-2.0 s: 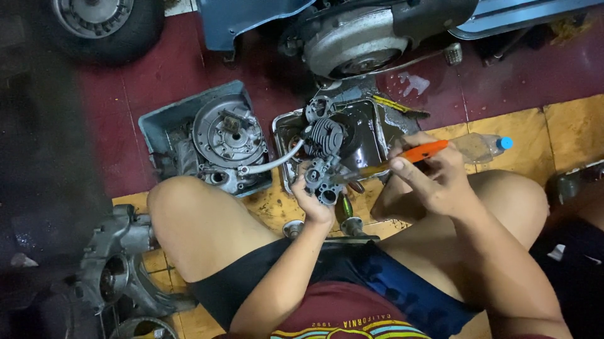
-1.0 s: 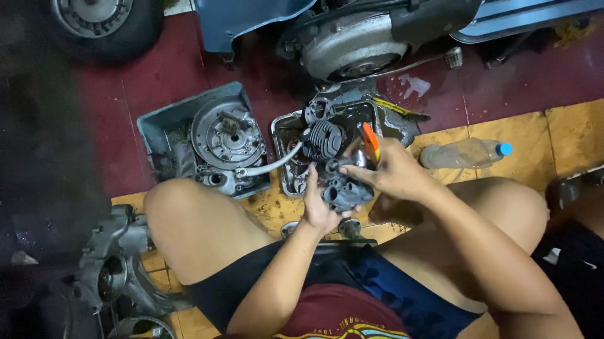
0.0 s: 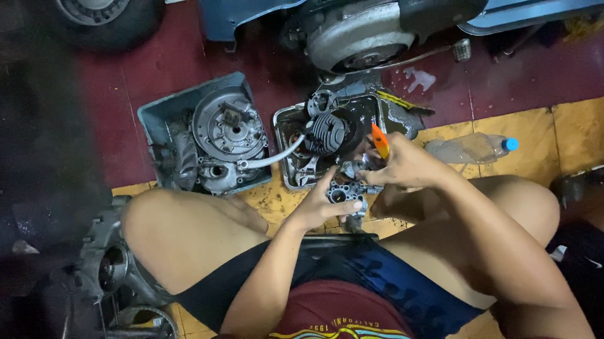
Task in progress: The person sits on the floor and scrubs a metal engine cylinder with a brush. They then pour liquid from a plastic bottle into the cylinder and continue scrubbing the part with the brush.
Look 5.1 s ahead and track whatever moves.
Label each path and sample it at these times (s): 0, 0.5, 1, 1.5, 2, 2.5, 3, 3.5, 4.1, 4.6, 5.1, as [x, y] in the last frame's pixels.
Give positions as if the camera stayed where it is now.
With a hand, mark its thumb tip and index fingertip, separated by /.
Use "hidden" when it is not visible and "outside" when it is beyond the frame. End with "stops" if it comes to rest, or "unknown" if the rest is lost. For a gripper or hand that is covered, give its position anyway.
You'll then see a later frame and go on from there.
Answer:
grey metal carburetor body: [346, 191] [339, 197] [344, 196] [351, 205] [332, 194] [325, 189] [333, 187] [333, 182] [350, 184] [346, 181] [344, 181]
orange and yellow handled brush: [380, 147] [362, 164] [413, 137] [395, 130] [388, 147] [381, 160] [384, 159] [424, 90] [394, 171] [368, 182] [368, 183]
small round metal carburetor cap: [352, 169] [351, 173] [375, 135] [374, 138] hidden hidden hidden hidden hidden hidden hidden
left hand: [359, 210]/[352, 178] [357, 211]/[343, 181] [361, 216]/[345, 180] [372, 228]/[350, 182] [355, 214]/[323, 172] [348, 201]/[313, 169] [353, 196]/[322, 168] [355, 191]/[324, 165] [374, 191]/[339, 160] [369, 194]/[340, 161] [365, 192]/[338, 159]
right hand: [357, 178]/[359, 168] [354, 187]/[356, 180] [378, 140]/[395, 155] [367, 141]/[375, 152] [363, 147]/[372, 151] [368, 169]/[369, 174] [370, 160]/[374, 163] [397, 96]/[401, 93] [383, 179]/[368, 172] [356, 190]/[362, 186] [361, 195]/[362, 188]

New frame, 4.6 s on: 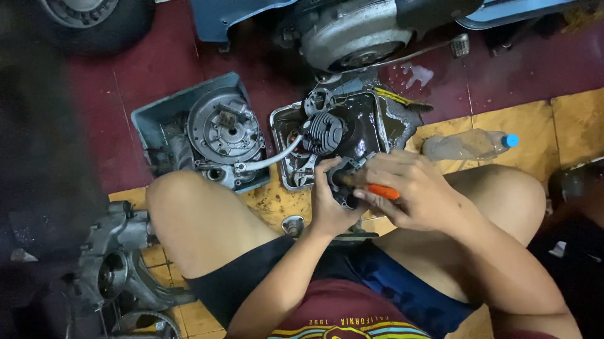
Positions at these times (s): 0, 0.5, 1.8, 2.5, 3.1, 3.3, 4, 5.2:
right hand: [356, 195]/[363, 190] [362, 199]/[363, 192] [359, 198]/[354, 190] [361, 201]/[364, 198] [355, 197]/[351, 189] [353, 199]/[352, 193] [359, 198]/[355, 185] [360, 199]/[351, 184]

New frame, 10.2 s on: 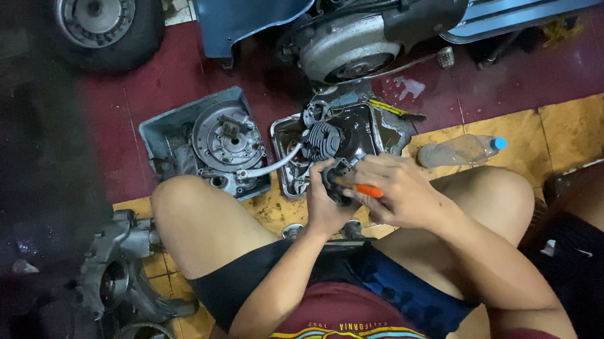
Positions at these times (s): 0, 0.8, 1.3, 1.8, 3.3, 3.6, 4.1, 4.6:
grey metal carburetor body: [338, 182] [343, 187] [338, 178] [352, 184] [329, 175] stops
orange and yellow handled brush: [357, 187] [393, 170] [430, 143] [385, 155] [382, 169] [370, 179] [378, 174] [405, 175]
left hand: [362, 192]/[332, 161] [364, 195]/[330, 166] [348, 182]/[325, 160] [348, 171]/[359, 180] [306, 165]/[345, 162] [305, 165]/[342, 163] [310, 164]/[346, 164] [318, 178]/[351, 165]
right hand: [350, 194]/[348, 188] [380, 177]/[373, 176] [426, 143]/[417, 137] [374, 157]/[373, 157] [370, 174]/[362, 165] [367, 187]/[355, 180] [372, 184]/[358, 179] [394, 184]/[388, 186]

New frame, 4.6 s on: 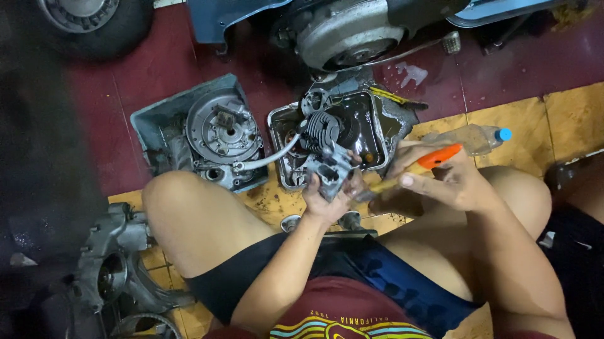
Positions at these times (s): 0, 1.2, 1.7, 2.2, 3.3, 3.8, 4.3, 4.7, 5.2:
grey metal carburetor body: [331, 170] [318, 165] [298, 152] [275, 165] [285, 159] [287, 160] [284, 160] [284, 165] [299, 163]
orange and yellow handled brush: [409, 172] [379, 186] [355, 153] [344, 127] [301, 171] [301, 165] [299, 167] [298, 169] [317, 153]
left hand: [316, 171]/[351, 158] [291, 158]/[337, 147] [270, 147]/[310, 137] [249, 164]/[287, 146] [266, 155]/[288, 147] [268, 155]/[288, 148] [264, 158]/[287, 149] [264, 163]/[288, 154] [291, 175]/[315, 146]
right hand: [397, 182]/[391, 184] [367, 193]/[355, 186] [347, 156]/[336, 155] [346, 131]/[338, 126] [325, 177]/[321, 168] [322, 175]/[324, 176] [323, 182]/[324, 179] [322, 183]/[325, 174] [342, 177]/[345, 183]

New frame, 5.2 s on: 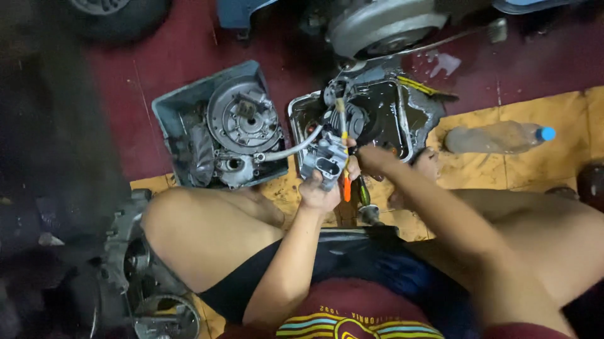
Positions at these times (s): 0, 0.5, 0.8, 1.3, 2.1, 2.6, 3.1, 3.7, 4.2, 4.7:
grey metal carburetor body: [325, 160] [343, 187] [346, 192] [351, 196] [354, 183] [352, 171] [347, 167] [334, 192] [317, 164] [322, 161]
orange and yellow handled brush: [345, 151] [368, 156] [370, 157] [374, 159] [371, 151] [358, 146] [354, 158] [362, 166] [342, 161] [349, 158]
thin metal blade: hidden [427, 185] [388, 230] [379, 233] [385, 210] [404, 186] [423, 163] [409, 144] [399, 131] hidden
left hand: [316, 174]/[342, 142] [339, 196]/[364, 149] [341, 198]/[363, 150] [347, 201]/[368, 152] [352, 204]/[368, 151] [359, 186]/[365, 143] [342, 171]/[356, 158] [310, 194]/[353, 157] [284, 166]/[336, 148] [289, 159]/[342, 144]
right hand: [363, 169]/[366, 175] [463, 182]/[455, 187] [402, 239]/[408, 245] [381, 234]/[395, 250] [387, 219]/[405, 213] [421, 199]/[430, 201] [454, 166]/[460, 179] [389, 181]/[395, 178] [403, 137]/[411, 143] [389, 173]/[394, 171]

